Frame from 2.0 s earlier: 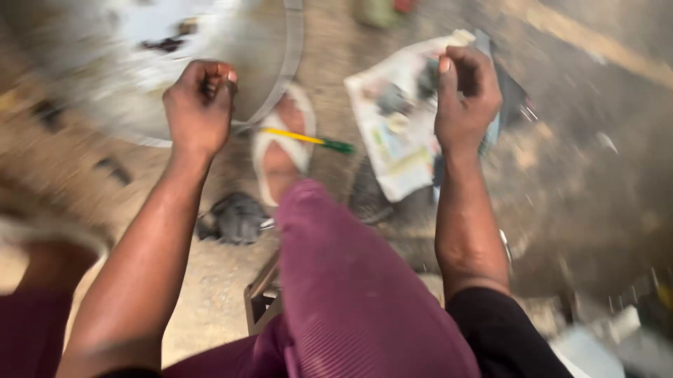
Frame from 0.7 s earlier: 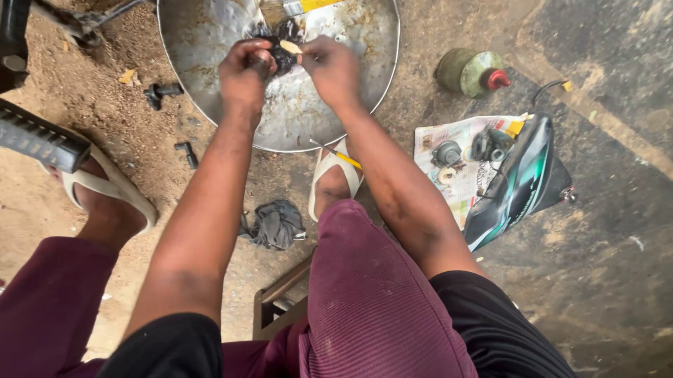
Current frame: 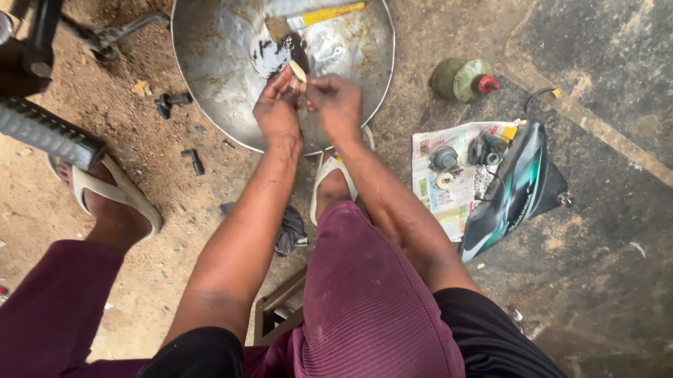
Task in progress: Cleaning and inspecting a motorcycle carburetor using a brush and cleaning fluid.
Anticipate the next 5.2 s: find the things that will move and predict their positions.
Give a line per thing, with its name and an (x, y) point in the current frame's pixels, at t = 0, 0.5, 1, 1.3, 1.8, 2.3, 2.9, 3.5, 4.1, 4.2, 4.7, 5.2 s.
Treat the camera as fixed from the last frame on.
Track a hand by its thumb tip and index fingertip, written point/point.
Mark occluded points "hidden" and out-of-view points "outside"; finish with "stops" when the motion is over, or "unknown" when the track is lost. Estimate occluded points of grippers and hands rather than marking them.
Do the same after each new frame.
green squeeze bottle with red nozzle: (463, 80) (463, 80) (463, 80) (463, 80) (463, 80) (463, 80) (463, 80) (463, 80) (424, 102) (409, 162) (426, 76) outside
small cream-handled brush: (298, 71) (296, 74) (291, 75) (315, 77) (284, 78) (286, 80) (280, 95) hidden hidden hidden hidden hidden
small brass carburetor jet: hidden hidden hidden (269, 69) hidden hidden hidden hidden hidden hidden hidden (278, 91)
left hand: (292, 89)/(286, 72) (291, 87)/(272, 65) (288, 85)/(275, 67) (263, 72)/(258, 54) (279, 81)/(266, 57) (282, 97)/(272, 70) (271, 86)/(262, 62) (271, 104)/(277, 85) (248, 162)/(252, 143) (246, 155)/(249, 136) (272, 126)/(264, 117) (276, 101)/(256, 55)
right hand: (305, 88)/(305, 81) (303, 90)/(302, 86) (298, 93)/(298, 92) (322, 89)/(322, 84) (293, 94)/(293, 93) (298, 98)/(299, 93) (294, 114)/(296, 109) (337, 115)/(339, 101) (412, 100)/(434, 74) (410, 100)/(431, 79) (459, 76)/(451, 58) (350, 27)/outside

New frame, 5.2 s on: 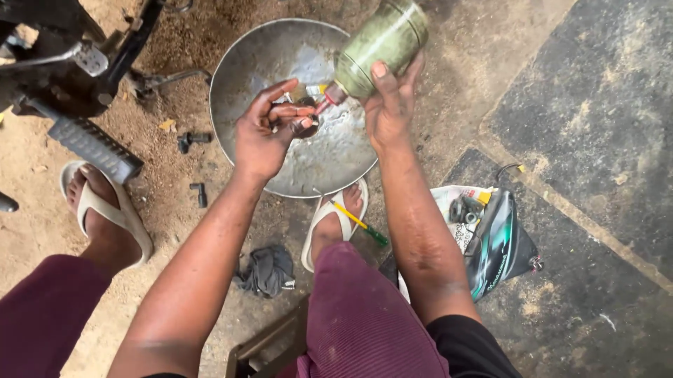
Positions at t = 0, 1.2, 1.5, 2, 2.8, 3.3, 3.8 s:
green squeeze bottle with red nozzle: (379, 49) (396, 75) (400, 78) (402, 76) (405, 71) (396, 46) (369, 45)
small brass carburetor jet: (307, 116) (314, 94) (323, 93) (322, 91) (318, 94) (319, 99) (318, 90)
left hand: (304, 123)/(294, 83) (303, 104)/(284, 62) (311, 97)/(288, 60) (310, 99)/(288, 62) (307, 99)/(294, 71) (314, 100)/(303, 74) (311, 93)/(309, 75)
right hand: (381, 71)/(416, 33) (403, 89)/(430, 76) (412, 89)/(418, 72) (411, 88)/(424, 74) (397, 89)/(453, 73) (377, 70)/(455, 27) (361, 59)/(431, 11)

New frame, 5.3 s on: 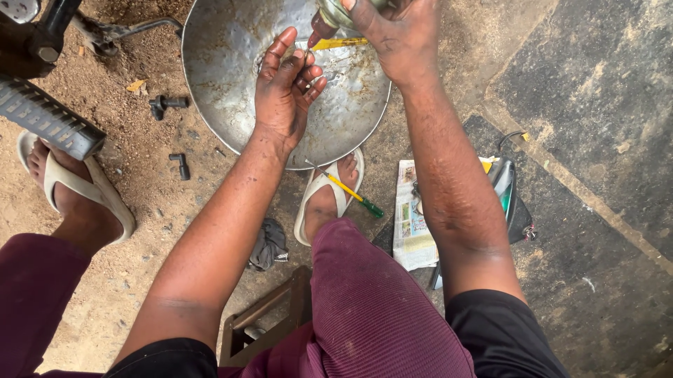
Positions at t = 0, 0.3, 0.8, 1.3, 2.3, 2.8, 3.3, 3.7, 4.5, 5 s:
green squeeze bottle with red nozzle: (342, 11) (334, 13) (387, 22) (423, 135) (427, 112) stops
black and teal motorcycle side panel: (508, 202) (508, 202) (508, 202) (508, 202) (508, 202) (508, 202) (508, 202) (508, 202) (508, 202) (579, 225)
left hand: (299, 55)/(293, 31) (297, 59)/(289, 29) (302, 46)/(302, 32) (249, 73)/(256, 72) (407, 195)/(416, 192) (416, 189)/(429, 184) (367, 143)/(367, 122) (320, 102)/(323, 84) (336, 124)/(338, 115) (339, 127)/(339, 114)
right hand: (350, 3)/outside (345, 3)/(349, 1) (417, 19)/outside (435, 138)/(447, 120) (559, 223)/(569, 221) (482, 235)/(481, 229) (392, 230)/(399, 233) (407, 217)/(409, 214) (459, 207)/(474, 197) (483, 217)/(495, 215)

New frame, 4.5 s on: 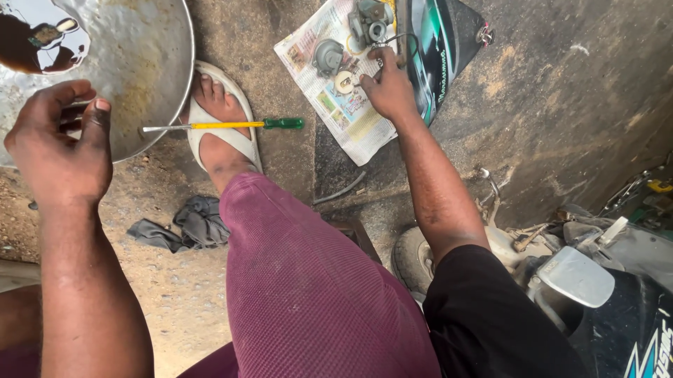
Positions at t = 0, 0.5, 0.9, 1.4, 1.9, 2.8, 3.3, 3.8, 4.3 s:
black and teal motorcycle side panel: (439, 50) (436, 46) (436, 52) (433, 50) (448, 39) (413, 65) stops
grey cloth rag: (192, 224) (192, 224) (192, 224) (192, 224) (192, 224) (192, 224) (192, 224) (198, 253) outside
yellow screwdriver with green handle: (227, 125) (227, 125) (227, 125) (227, 125) (227, 125) (227, 125) (227, 125) (210, 149) hidden
grey metal carburetor body: (368, 22) (368, 23) (362, 45) (362, 45) (362, 45) (362, 45) (362, 45) (362, 45) hidden
left hand: (97, 107)/(86, 95) (100, 109)/(84, 93) (101, 110)/(89, 98) (110, 110)/(100, 98) (103, 120)/(95, 110) outside (136, 250)/(132, 248) (199, 260)/(177, 255) outside
right hand: (363, 80)/(373, 54) (397, 71)/(408, 59) (399, 100)/(443, 79) (395, 100)/(462, 74) (412, 81)/(452, 56) (234, 122)/(236, 106) (177, 127)/(179, 115) (236, 163)/(239, 150) (256, 109)/(246, 65)

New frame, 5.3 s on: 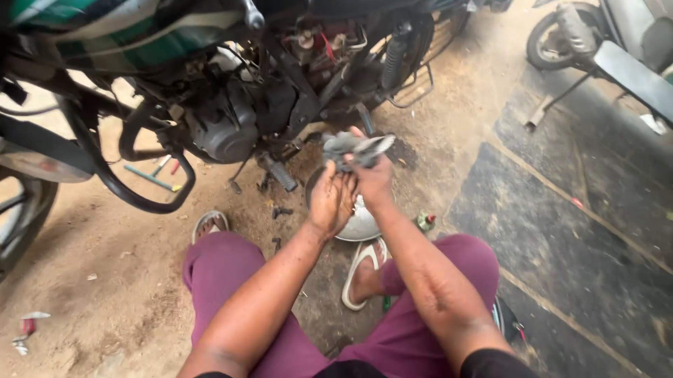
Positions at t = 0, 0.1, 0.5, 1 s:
grey cloth rag: (355, 149) (340, 156) (307, 128) (295, 173)
left hand: (326, 162)/(351, 151) (299, 148)/(340, 135) (292, 144)/(325, 129) (268, 149)/(299, 135)
right hand: (345, 159)/(353, 131) (331, 178)/(332, 152) (306, 151)/(303, 126) (301, 190)/(299, 163)

